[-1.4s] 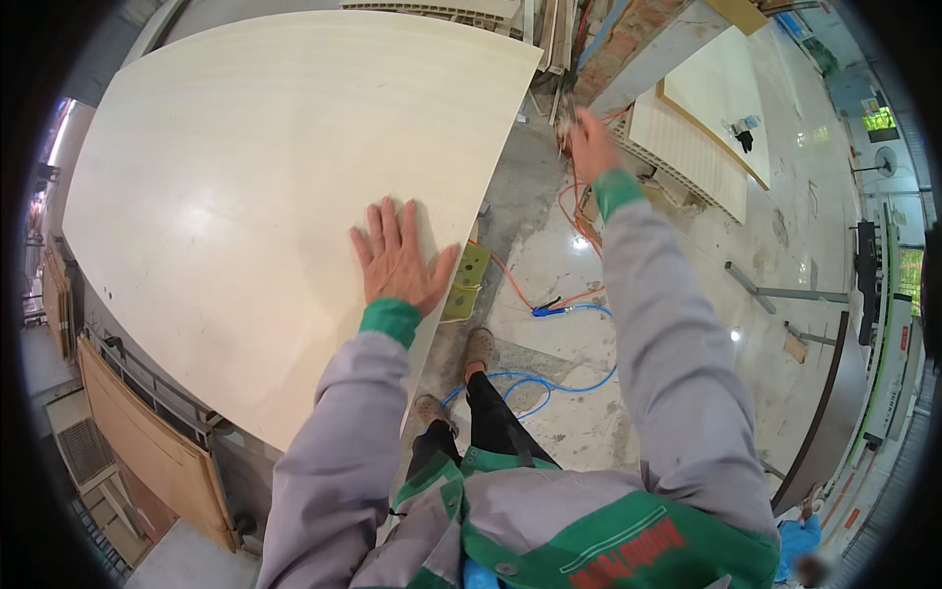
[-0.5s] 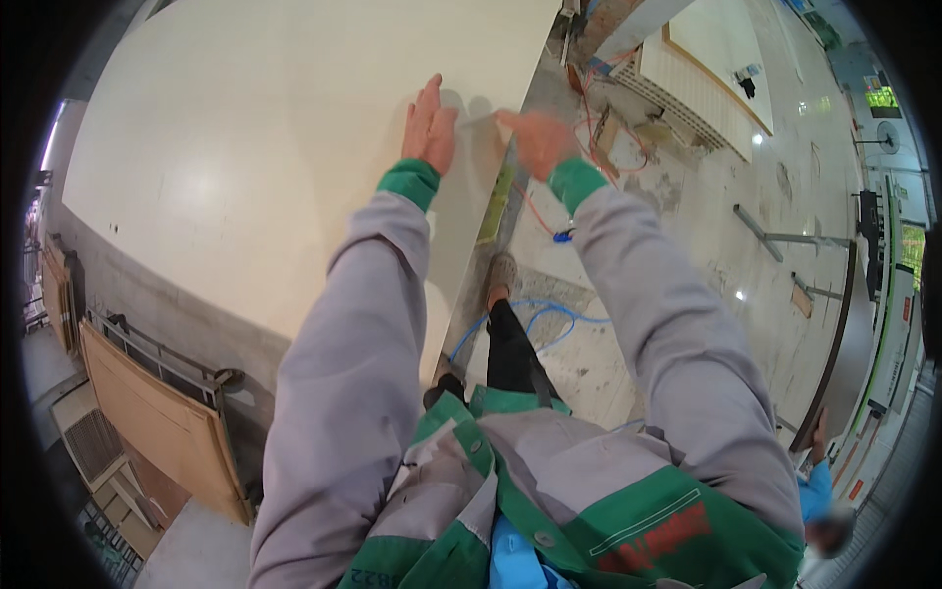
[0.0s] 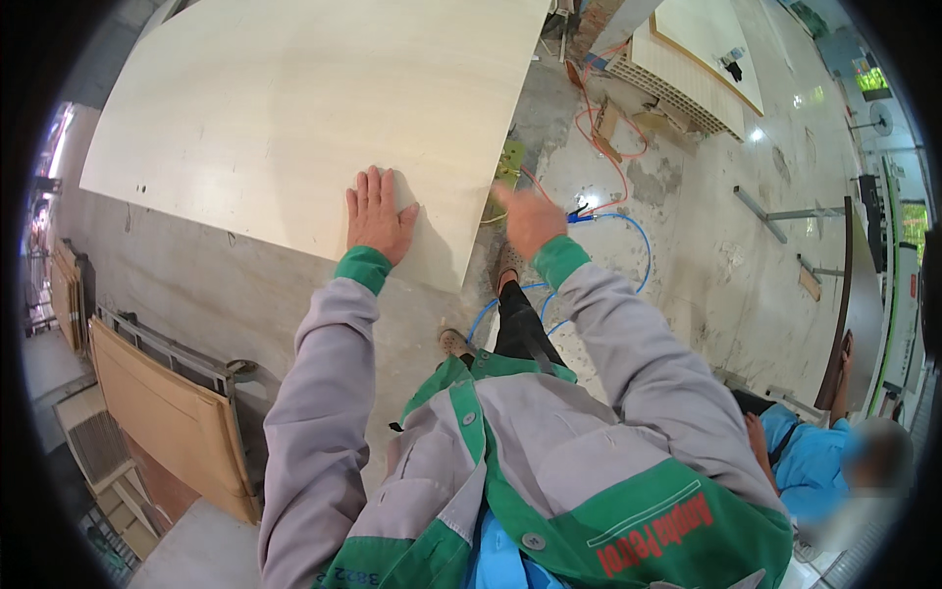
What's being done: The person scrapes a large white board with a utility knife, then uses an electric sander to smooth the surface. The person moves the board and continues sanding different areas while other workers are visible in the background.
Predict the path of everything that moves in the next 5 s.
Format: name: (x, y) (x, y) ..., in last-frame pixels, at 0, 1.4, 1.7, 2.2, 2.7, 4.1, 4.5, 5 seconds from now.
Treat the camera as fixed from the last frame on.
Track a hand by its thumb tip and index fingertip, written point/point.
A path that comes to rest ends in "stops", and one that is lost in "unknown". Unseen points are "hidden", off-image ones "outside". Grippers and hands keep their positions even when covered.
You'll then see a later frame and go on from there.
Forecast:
utility knife blade: (497, 183) outside (514, 65) (480, 240) (360, 262) (510, 292) (496, 242) (429, 284)
left hand: (414, 210)/(390, 172) (519, 37)/(509, 10) (502, 21)/(488, 4) (429, 305)/(417, 261) (356, 273)/(352, 268) (506, 303)/(499, 304) (454, 285)/(448, 280) (436, 303)/(418, 296)
right hand: (503, 231)/(489, 214) (560, 5)/outside (544, 82)/(519, 66) (492, 282)/(471, 256) (370, 256)/(366, 253) (512, 267)/(504, 277) (513, 226)/(503, 227) (445, 267)/(436, 271)

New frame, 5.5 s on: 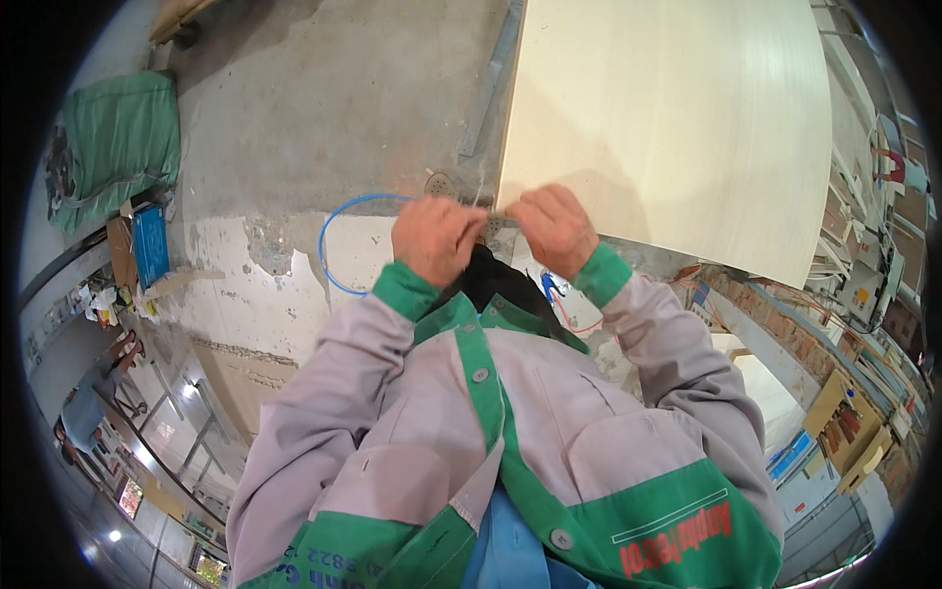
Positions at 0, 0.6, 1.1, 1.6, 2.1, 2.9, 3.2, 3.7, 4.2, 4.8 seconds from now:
utility knife blade: (496, 216) (489, 204) (530, 244) (511, 205) (511, 221) (521, 40) (515, 43) (661, 220) (643, 149) outside
left hand: (482, 212)/(480, 205) (475, 225)/(472, 220) (510, 249)/(511, 243) (498, 205)/(493, 201) (494, 234)/(494, 229) (498, 42)/(500, 39) (493, 42)/(493, 42) (502, 153)/(548, 100) outside outside
right hand: (521, 214)/(512, 204) (532, 220)/(517, 209) (551, 228)/(537, 224) (540, 195)/(531, 189) (538, 223)/(532, 214) (548, 53)/(541, 47) (542, 57)/(538, 46) (635, 224)/(636, 222) (625, 148)/(633, 148) outside

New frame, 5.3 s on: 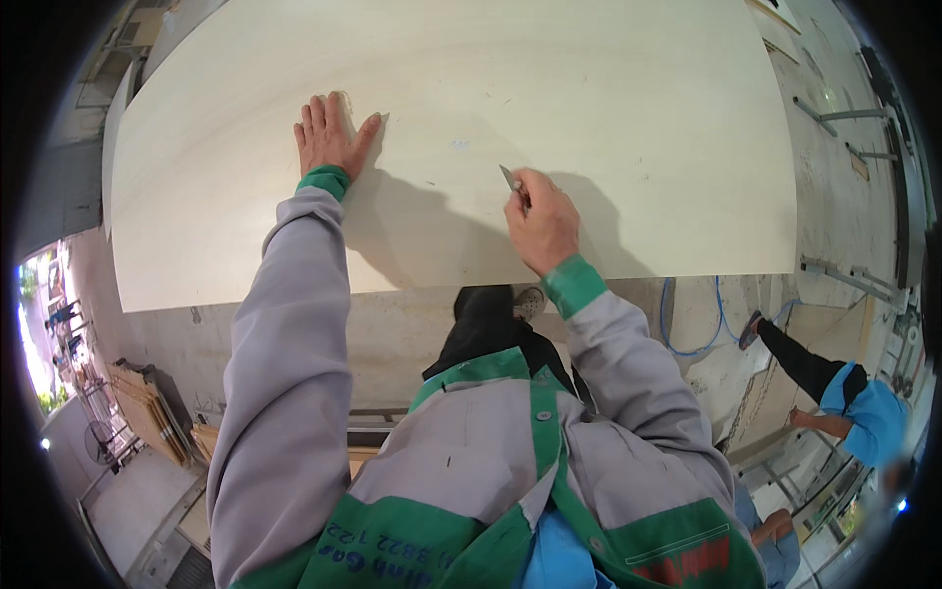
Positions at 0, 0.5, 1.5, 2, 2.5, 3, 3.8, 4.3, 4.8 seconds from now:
utility knife blade: (512, 180) (486, 153) (481, 152) (478, 152) (519, 138) (488, 149) (514, 145) (490, 151) (465, 159)
right hand: (513, 196)/(513, 189) (492, 165)/(496, 163) (444, 184)/(447, 174) (485, 160)/(485, 156) (512, 155)/(515, 151) (487, 166)/(486, 160) (495, 170)/(495, 166) (491, 166)/(489, 168) (468, 171)/(471, 169)

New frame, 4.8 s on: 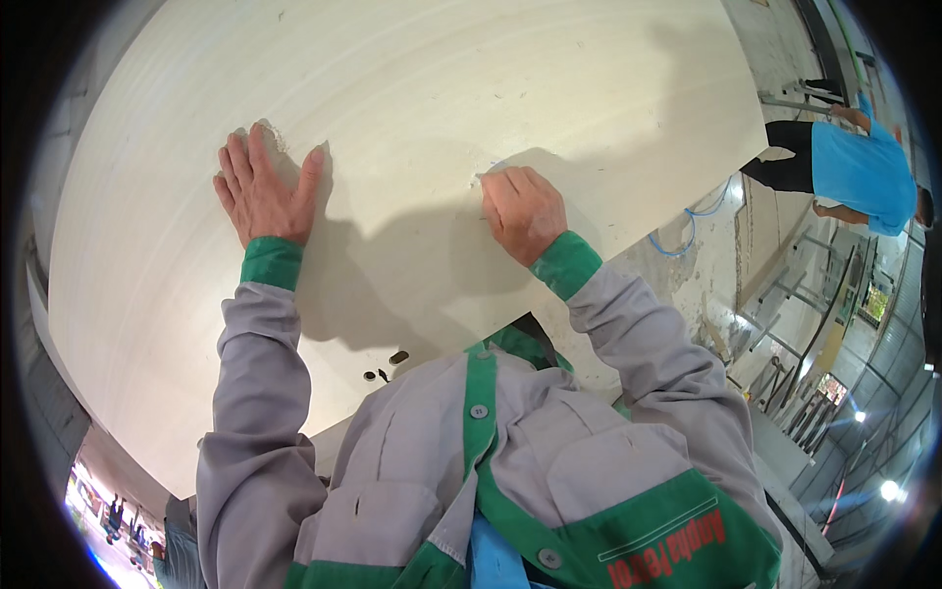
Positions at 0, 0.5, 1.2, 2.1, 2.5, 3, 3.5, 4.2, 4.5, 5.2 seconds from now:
utility knife blade: (481, 177) (471, 183) (488, 171) (485, 180) (499, 167) (500, 166) (502, 161) (482, 181) (506, 155) (518, 135)
right hand: (491, 187)/(493, 185) (505, 166)/(507, 163) (501, 175)/(506, 174) (506, 178)/(508, 176) (504, 181)/(509, 181) (508, 180)/(511, 181) (502, 182)/(505, 181) (507, 177)/(508, 174) (502, 184)/(501, 177) (493, 182)/(498, 181)

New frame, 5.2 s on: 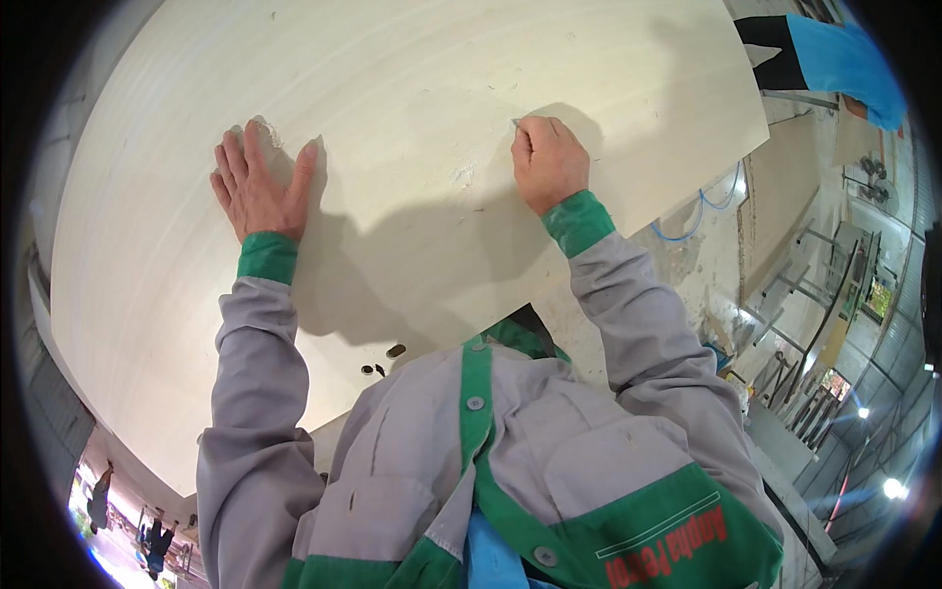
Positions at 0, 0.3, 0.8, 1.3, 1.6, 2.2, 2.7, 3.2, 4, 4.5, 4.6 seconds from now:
utility knife blade: (517, 124) (564, 177) (621, 253) (667, 236) (720, 191) (753, 131) (682, 175) (556, 244) (349, 386) (397, 346) (317, 406)
left hand: (314, 148)/(250, 122) (309, 149)/(248, 122) (296, 144)/(259, 118) (648, 217)/(667, 166) (724, 177)/(730, 161) (753, 123)/(749, 121) (678, 166)/(678, 166) (547, 237)/(547, 235) (337, 385)/(337, 388) (371, 347)/(371, 347) (308, 405)/(312, 404)
right hand: (492, 171)/(496, 170) (481, 159)/(483, 155) (613, 262)/(614, 247) (665, 244)/(658, 238) (720, 200)/(715, 194) (753, 138)/(750, 133) (679, 191)/(677, 184) (563, 267)/(560, 246) (363, 399)/(357, 389) (404, 365)/(402, 349) (337, 417)/(327, 403)

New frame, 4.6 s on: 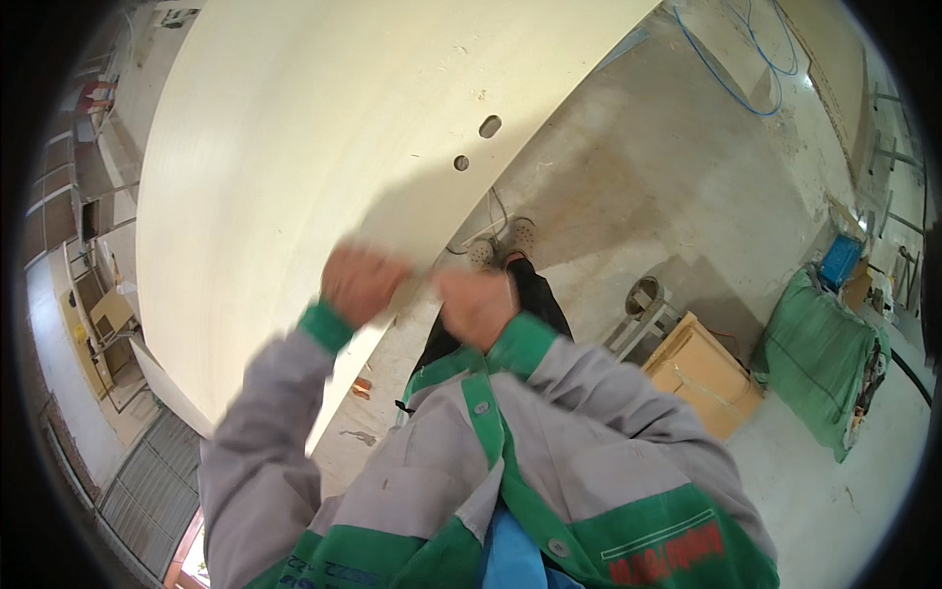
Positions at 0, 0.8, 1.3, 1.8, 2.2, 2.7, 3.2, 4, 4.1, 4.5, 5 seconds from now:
utility knife blade: (421, 274) (372, 350) (380, 355) (360, 371) (308, 462) (325, 426) (294, 484) (251, 439) (260, 447) (263, 452) (288, 475)
left hand: (407, 266)/(411, 262) (350, 346)/(354, 346) (358, 351)/(359, 351) (343, 370)/(344, 365) (301, 457)/(300, 457) (314, 423)/(313, 416) (286, 478)/(288, 478) (250, 444)/(250, 441) (261, 451)/(259, 448) (264, 455)/(263, 454) (283, 472)/(282, 471)
right hand: (452, 294)/(438, 278) (388, 368)/(381, 360) (387, 367)/(389, 358) (371, 380)/(372, 377) (323, 460)/(323, 458) (331, 433)/(333, 426) (304, 486)/(305, 484) (258, 441)/(258, 439) (267, 450)/(266, 448) (264, 452)/(264, 450) (286, 468)/(284, 467)

